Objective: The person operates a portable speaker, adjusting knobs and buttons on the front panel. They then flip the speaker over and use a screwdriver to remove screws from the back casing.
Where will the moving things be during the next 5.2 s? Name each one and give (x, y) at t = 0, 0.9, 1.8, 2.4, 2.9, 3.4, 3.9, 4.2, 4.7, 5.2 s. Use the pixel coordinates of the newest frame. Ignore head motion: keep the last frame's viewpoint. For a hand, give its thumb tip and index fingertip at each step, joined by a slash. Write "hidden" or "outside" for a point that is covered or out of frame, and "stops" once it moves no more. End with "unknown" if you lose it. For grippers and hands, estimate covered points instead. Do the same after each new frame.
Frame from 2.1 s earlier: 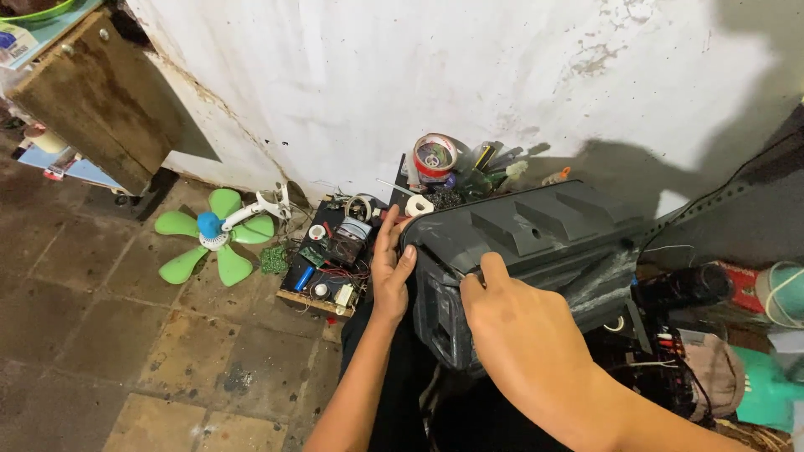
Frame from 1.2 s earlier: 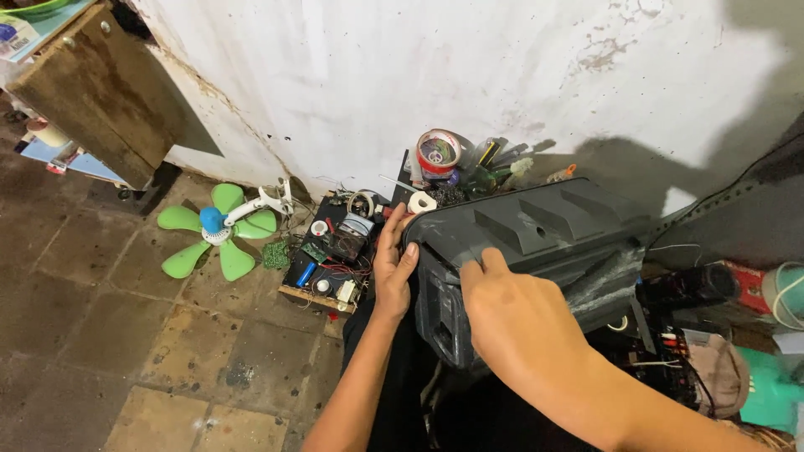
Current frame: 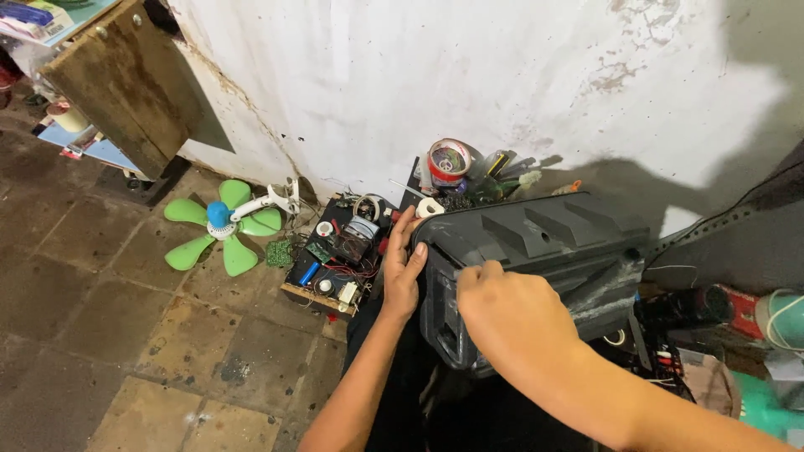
screwdriver with amber handle: (457, 266) (463, 266) (448, 259) (453, 263) (452, 261) (450, 259) (450, 259) (443, 256) (444, 255) (453, 262)
right hand: (505, 305)/(489, 300) (480, 280)/(486, 280) (486, 296)/(472, 293) (479, 289)/(475, 311) (483, 278)/(476, 300) (485, 294)/(475, 303) (481, 280)/(477, 300) (484, 273)/(476, 293) (473, 271)/(468, 299) (481, 283)/(477, 304)

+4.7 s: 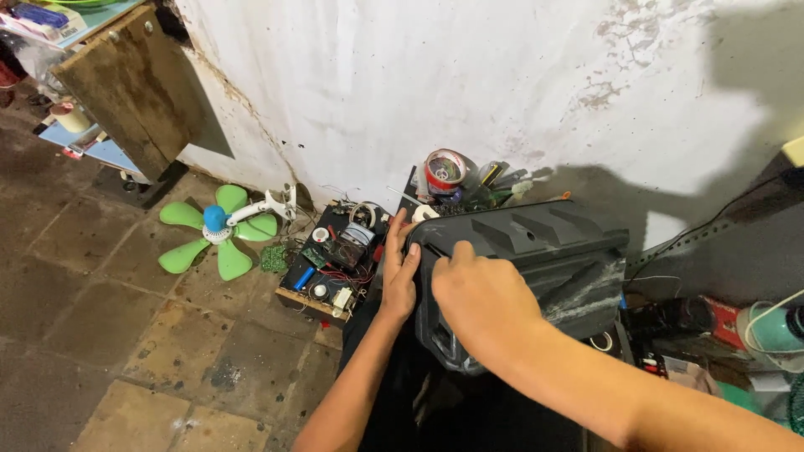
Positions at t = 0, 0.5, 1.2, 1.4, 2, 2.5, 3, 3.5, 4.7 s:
right hand: (470, 271)/(465, 297) (477, 283)/(473, 303) (471, 271)/(465, 297) (476, 273)/(473, 277) (468, 271)/(462, 298) (466, 277)/(469, 296) (469, 273)/(478, 286) (469, 271)/(470, 276) (464, 274)/(463, 290)

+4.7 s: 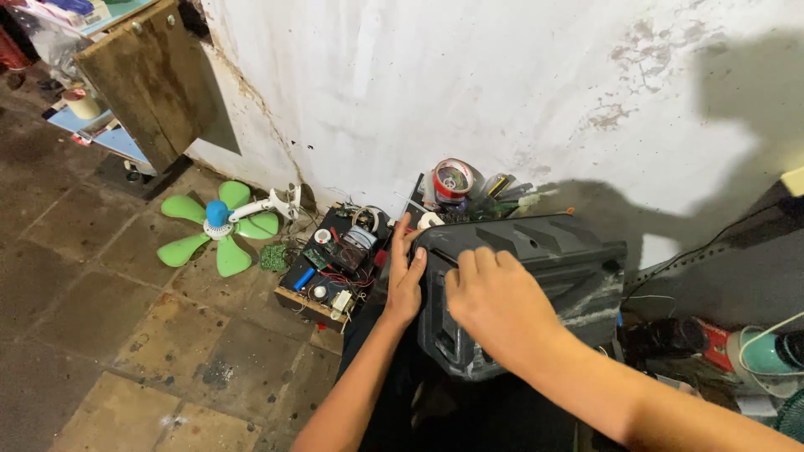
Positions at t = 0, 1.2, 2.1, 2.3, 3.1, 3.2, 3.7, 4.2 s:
screwdriver with amber handle: (452, 261) (449, 257) (460, 264) (465, 262) (468, 265) (493, 265) (674, 248) (649, 266)
left hand: (419, 247)/(404, 211) (418, 246)/(402, 213) (420, 243)/(411, 213) (419, 243)/(412, 214) (423, 245)/(411, 213) (423, 245)/(410, 214) (435, 247)/(423, 216) (441, 248)/(431, 219)
right hand: (476, 280)/(474, 296) (509, 295)/(472, 286) (496, 290)/(467, 283) (464, 274)/(482, 281) (501, 282)/(496, 291) (505, 281)/(495, 264) (660, 269)/(678, 258) (638, 280)/(645, 274)

